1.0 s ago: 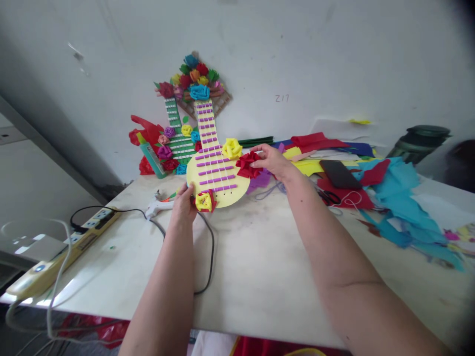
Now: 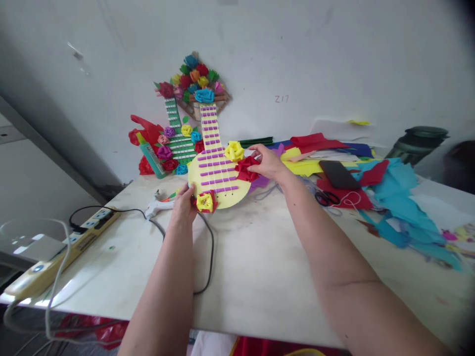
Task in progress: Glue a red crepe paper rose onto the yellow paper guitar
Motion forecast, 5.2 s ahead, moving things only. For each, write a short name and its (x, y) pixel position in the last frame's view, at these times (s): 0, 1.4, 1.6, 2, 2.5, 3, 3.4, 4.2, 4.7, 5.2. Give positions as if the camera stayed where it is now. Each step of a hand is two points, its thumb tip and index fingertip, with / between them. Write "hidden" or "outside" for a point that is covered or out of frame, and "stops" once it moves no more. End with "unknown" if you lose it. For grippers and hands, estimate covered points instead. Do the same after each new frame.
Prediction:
red crepe paper rose: (247, 169) (247, 170) (249, 170) (248, 170) (249, 171) (248, 173) (247, 176) (245, 173) (239, 162) (242, 162)
right hand: (249, 168)/(247, 151) (250, 170)/(247, 164) (251, 171)/(249, 167) (251, 171)/(250, 167) (250, 172)/(250, 168) (249, 173)/(248, 170) (249, 176)/(248, 173) (248, 173)/(248, 170) (250, 177)/(248, 152) (239, 178)/(249, 146)

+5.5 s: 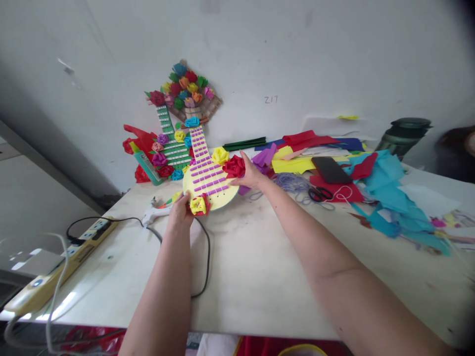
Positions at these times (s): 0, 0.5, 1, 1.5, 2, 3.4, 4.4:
right hand: (229, 185)/(239, 149) (229, 181)/(236, 149) (228, 179)/(232, 152) (228, 173)/(232, 153) (229, 169)/(230, 153) (235, 159)/(242, 146) (234, 173)/(227, 168)

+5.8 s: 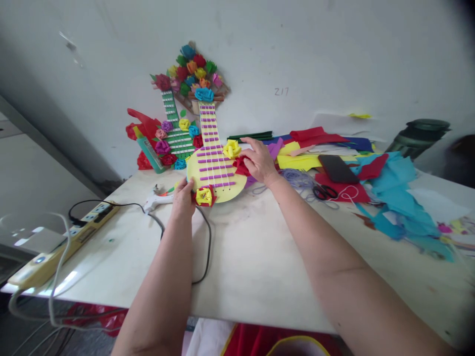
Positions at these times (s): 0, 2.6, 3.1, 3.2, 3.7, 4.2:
yellow paper guitar: (213, 158) (236, 168) (227, 156) (222, 150) (201, 135) (162, 140)
red crepe paper rose: (241, 165) (264, 169) (253, 147) (249, 139) (234, 121) (196, 124)
left hand: (196, 178)/(195, 174) (220, 181)/(218, 178) (211, 173)/(210, 169) (207, 169)/(206, 164) (193, 165)/(188, 162) (164, 175)/(157, 174)

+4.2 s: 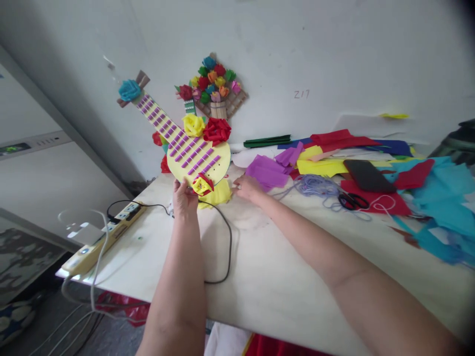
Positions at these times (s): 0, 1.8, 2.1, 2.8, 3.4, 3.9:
yellow paper guitar: (186, 146) (161, 143) (163, 145) (169, 146) (194, 147) (209, 157)
red crepe paper rose: (217, 131) (186, 118) (187, 119) (192, 121) (222, 130) (236, 145)
folded yellow crepe paper: (217, 193) (214, 180) (213, 190) (211, 190) (260, 207) (260, 207)
left hand: (186, 179)/(180, 178) (170, 176)/(168, 178) (173, 178)/(168, 177) (176, 176)/(174, 175) (194, 176)/(188, 172) (205, 178)/(200, 176)
right hand: (232, 188)/(234, 186) (222, 168)/(216, 163) (222, 187)/(223, 184) (219, 182)/(218, 177) (272, 188)/(269, 176) (238, 177)/(238, 180)

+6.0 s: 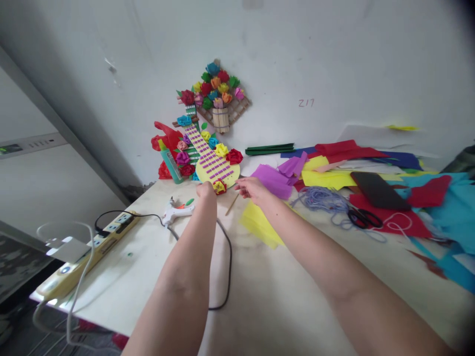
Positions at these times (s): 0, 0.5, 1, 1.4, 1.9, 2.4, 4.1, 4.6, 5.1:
folded yellow crepe paper: (261, 225) (261, 225) (289, 232) (280, 226) (279, 224) (277, 221) (274, 216) (270, 220) (270, 220)
right hand: (238, 183)/(237, 182) (275, 181)/(277, 188) (311, 213)/(306, 204) (310, 216)/(304, 207) (312, 218)/(305, 208) (313, 217)/(306, 208) (308, 211)/(303, 205) (317, 216)/(311, 203) (311, 202)/(310, 201)

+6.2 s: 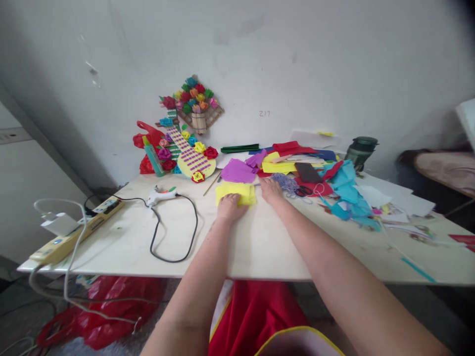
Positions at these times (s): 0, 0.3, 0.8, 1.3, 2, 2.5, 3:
left hand: (247, 206)/(241, 197) (247, 205)/(242, 198) (242, 202)/(242, 198) (237, 200)/(241, 200) (232, 203)/(234, 194) (229, 202)/(231, 195) (238, 200)/(236, 194)
right hand: (264, 186)/(259, 180) (264, 185)/(262, 184) (284, 181)/(284, 175) (256, 195)/(252, 188) (248, 196)/(241, 189) stops

